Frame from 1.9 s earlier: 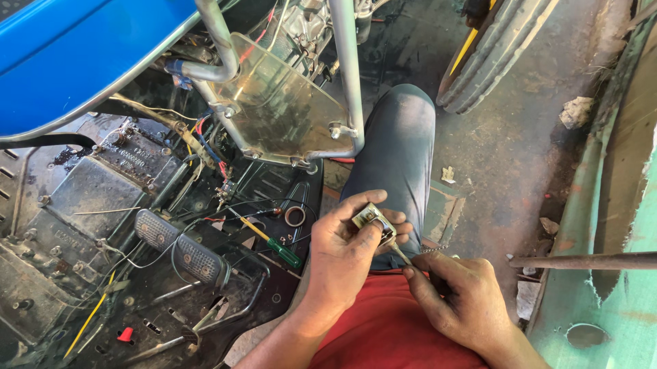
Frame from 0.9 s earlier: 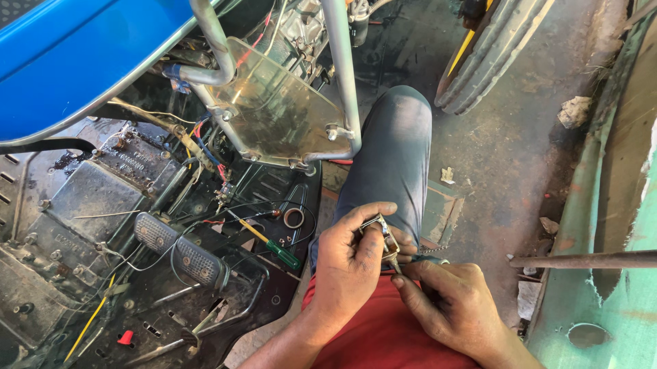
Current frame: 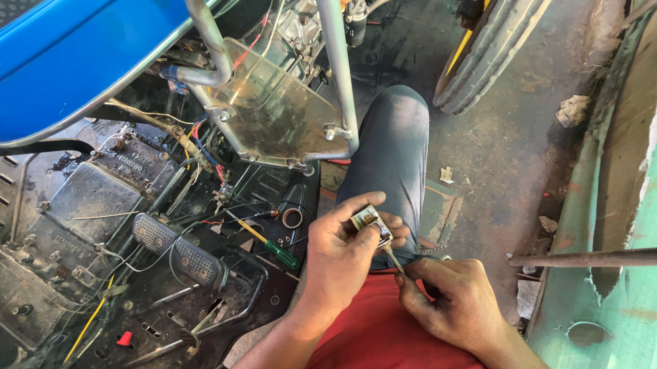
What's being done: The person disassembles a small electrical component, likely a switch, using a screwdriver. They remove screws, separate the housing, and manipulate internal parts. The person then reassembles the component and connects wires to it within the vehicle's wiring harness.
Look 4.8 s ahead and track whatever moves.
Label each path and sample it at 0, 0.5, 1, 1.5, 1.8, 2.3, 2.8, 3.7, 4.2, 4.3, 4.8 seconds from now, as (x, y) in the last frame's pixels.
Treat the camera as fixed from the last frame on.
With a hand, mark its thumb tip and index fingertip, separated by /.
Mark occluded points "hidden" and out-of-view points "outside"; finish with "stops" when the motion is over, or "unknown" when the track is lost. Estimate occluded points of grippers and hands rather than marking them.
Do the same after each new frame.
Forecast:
open metal switch with shaft: (372, 225) (384, 232) (379, 232) (385, 237) (382, 234) (390, 242) (386, 238) (369, 233) (385, 252) (384, 252) (373, 258)
left hand: (375, 226)/(385, 197) (366, 214)/(388, 197) (350, 205)/(385, 197) (356, 209)/(391, 201) (352, 206)/(388, 202) (363, 215)/(397, 208) (360, 212)/(393, 205) (347, 212)/(372, 207) (370, 229)/(394, 231) (367, 229)/(392, 230) (353, 232)/(383, 234)
right hand: (404, 283)/(407, 279) (407, 280)/(410, 279) (410, 281)/(408, 280) (409, 280)/(409, 280) (409, 281)/(410, 281) (408, 281)/(411, 281) (404, 278)/(409, 280) (422, 256)/(405, 245) (437, 237)/(432, 229) (436, 238)/(425, 230) (429, 215)/(384, 224)

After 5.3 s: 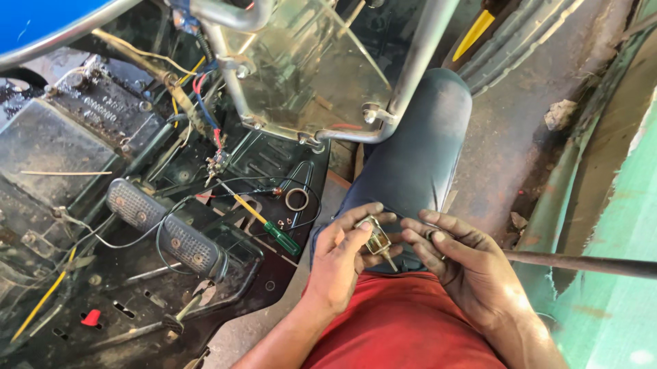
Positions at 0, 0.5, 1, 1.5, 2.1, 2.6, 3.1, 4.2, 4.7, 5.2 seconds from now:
open metal switch with shaft: (374, 236) (363, 224) (364, 206) (389, 191) (391, 195) (401, 207) (405, 215) hidden hidden hidden
small metal nut: (430, 235) (415, 235) (413, 233) (428, 224) (434, 228) (432, 229) hidden hidden hidden hidden
small metal nut: (428, 248) (435, 246) (436, 238) (444, 226) hidden hidden hidden hidden hidden hidden
left hand: (365, 224)/(380, 209) (361, 214)/(363, 199) (361, 197)/(360, 183) (388, 181)/(385, 163) (391, 187)/(387, 169) (400, 198)/(394, 183) (395, 206)/(399, 198) outside outside (394, 144)/(397, 144)
right hand: (440, 233)/(425, 217) (440, 228)/(414, 225) (433, 248)/(411, 222) (449, 225)/(424, 207) (440, 228)/(435, 224) (440, 231)/(439, 228) (426, 238)/(434, 218) unknown

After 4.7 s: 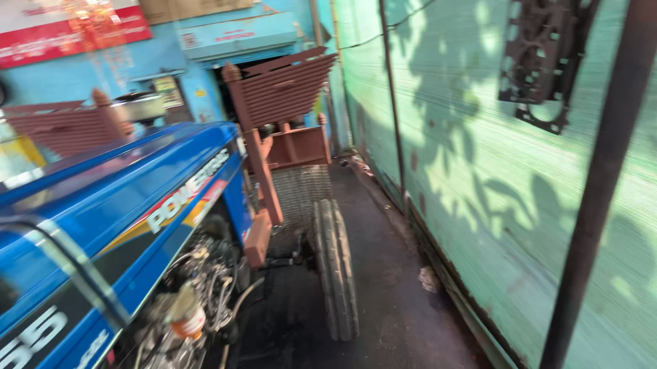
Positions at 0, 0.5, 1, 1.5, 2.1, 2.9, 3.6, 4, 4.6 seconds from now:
left hand: (284, 228)/(287, 226) outside outside outside outside outside outside outside outside

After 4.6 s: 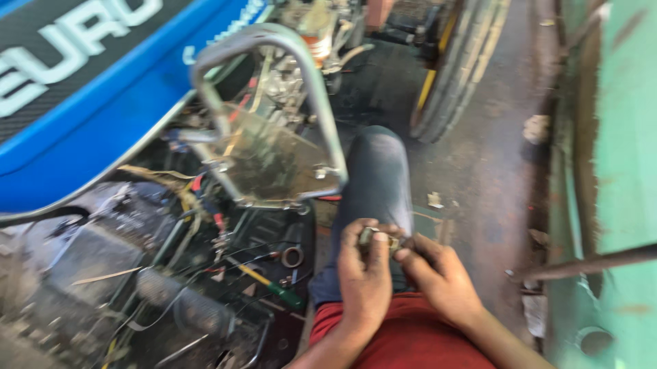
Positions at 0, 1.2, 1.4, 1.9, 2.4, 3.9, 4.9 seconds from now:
open metal switch with shaft: (379, 240) (294, 257) (292, 304) hidden hidden hidden hidden
roll of black electrical tape: (293, 256) (293, 256) (293, 256) (298, 258) (298, 250) (272, 260) (275, 265)
left hand: (381, 235)/(378, 223) (294, 252)/(286, 242) (299, 308)/(293, 292) (265, 324)/(257, 316) (265, 333)/(259, 322) (262, 270)/(260, 268) (273, 277)/(262, 276)
right hand: (406, 254)/(397, 254) (319, 231)/(324, 239) (307, 239)/(310, 238) (304, 268)/(307, 265) (308, 272)/(304, 269) (285, 269)/(280, 263) (287, 275)/(281, 271)

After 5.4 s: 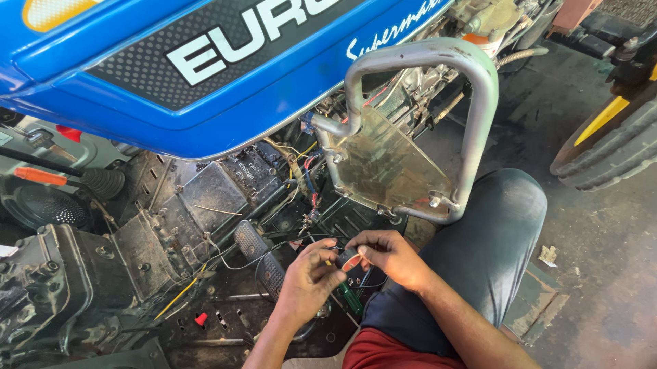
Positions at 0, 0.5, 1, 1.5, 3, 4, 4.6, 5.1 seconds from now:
roll of black electrical tape: (349, 260) (337, 264) (338, 264) (333, 261) (344, 255) (290, 219) (294, 218) (287, 218)
metal switch with red and blue wires: (310, 218) (310, 218) (310, 218) (310, 218) (310, 218) (312, 209) (306, 202) (307, 213)
left hand: (341, 275)/(337, 261) (356, 278)/(341, 274) (356, 277)/(340, 275) (351, 273)/(335, 270) (345, 271)/(334, 268) (297, 228)/(285, 217) (301, 231)/(290, 224) (297, 227)/(284, 218)
right hand: (358, 251)/(350, 252) (348, 268)/(348, 256) (349, 270)/(352, 265) (349, 264)/(349, 257) (349, 261)/(337, 240) (318, 201)/(321, 201) (300, 203)/(309, 197) (317, 220)/(328, 224)

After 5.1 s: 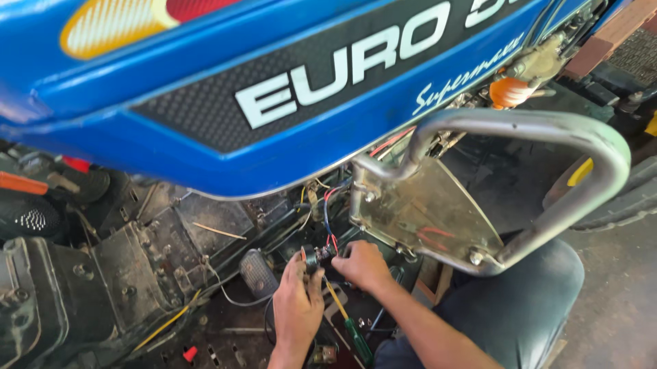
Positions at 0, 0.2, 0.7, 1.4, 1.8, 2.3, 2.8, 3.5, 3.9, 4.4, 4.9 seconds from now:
roll of black electrical tape: (309, 259) (308, 261) (310, 260) (312, 263) (317, 264) (344, 257) (358, 249) (354, 249) (352, 255) (318, 251) (288, 237)
metal switch with red and blue wires: (327, 252) (335, 263) (348, 265) (350, 267) (339, 257) stops
thin white harness wire: hidden hidden (305, 229) (305, 229) (305, 229) (305, 229) (305, 219) (293, 211) (293, 222) (281, 220) (283, 226)
left hand: (320, 271)/(305, 259) (319, 271)/(304, 258) (320, 273)/(307, 260) (324, 275)/(309, 260) (331, 271)/(316, 271) (346, 256)/(355, 271) (307, 232)/(296, 224) (291, 216)/(287, 215) (289, 224)/(287, 219) (275, 228)/(275, 212) (278, 231)/(277, 225)
right hand: (335, 259)/(344, 262) (351, 255)/(346, 263) (358, 249)/(349, 259) (360, 250)/(355, 260) (367, 251)/(366, 246) (352, 269)/(348, 261) (364, 246)/(359, 246) (364, 249)/(359, 248) (359, 253)/(355, 253) (328, 252)/(322, 249) (294, 243)/(292, 237)

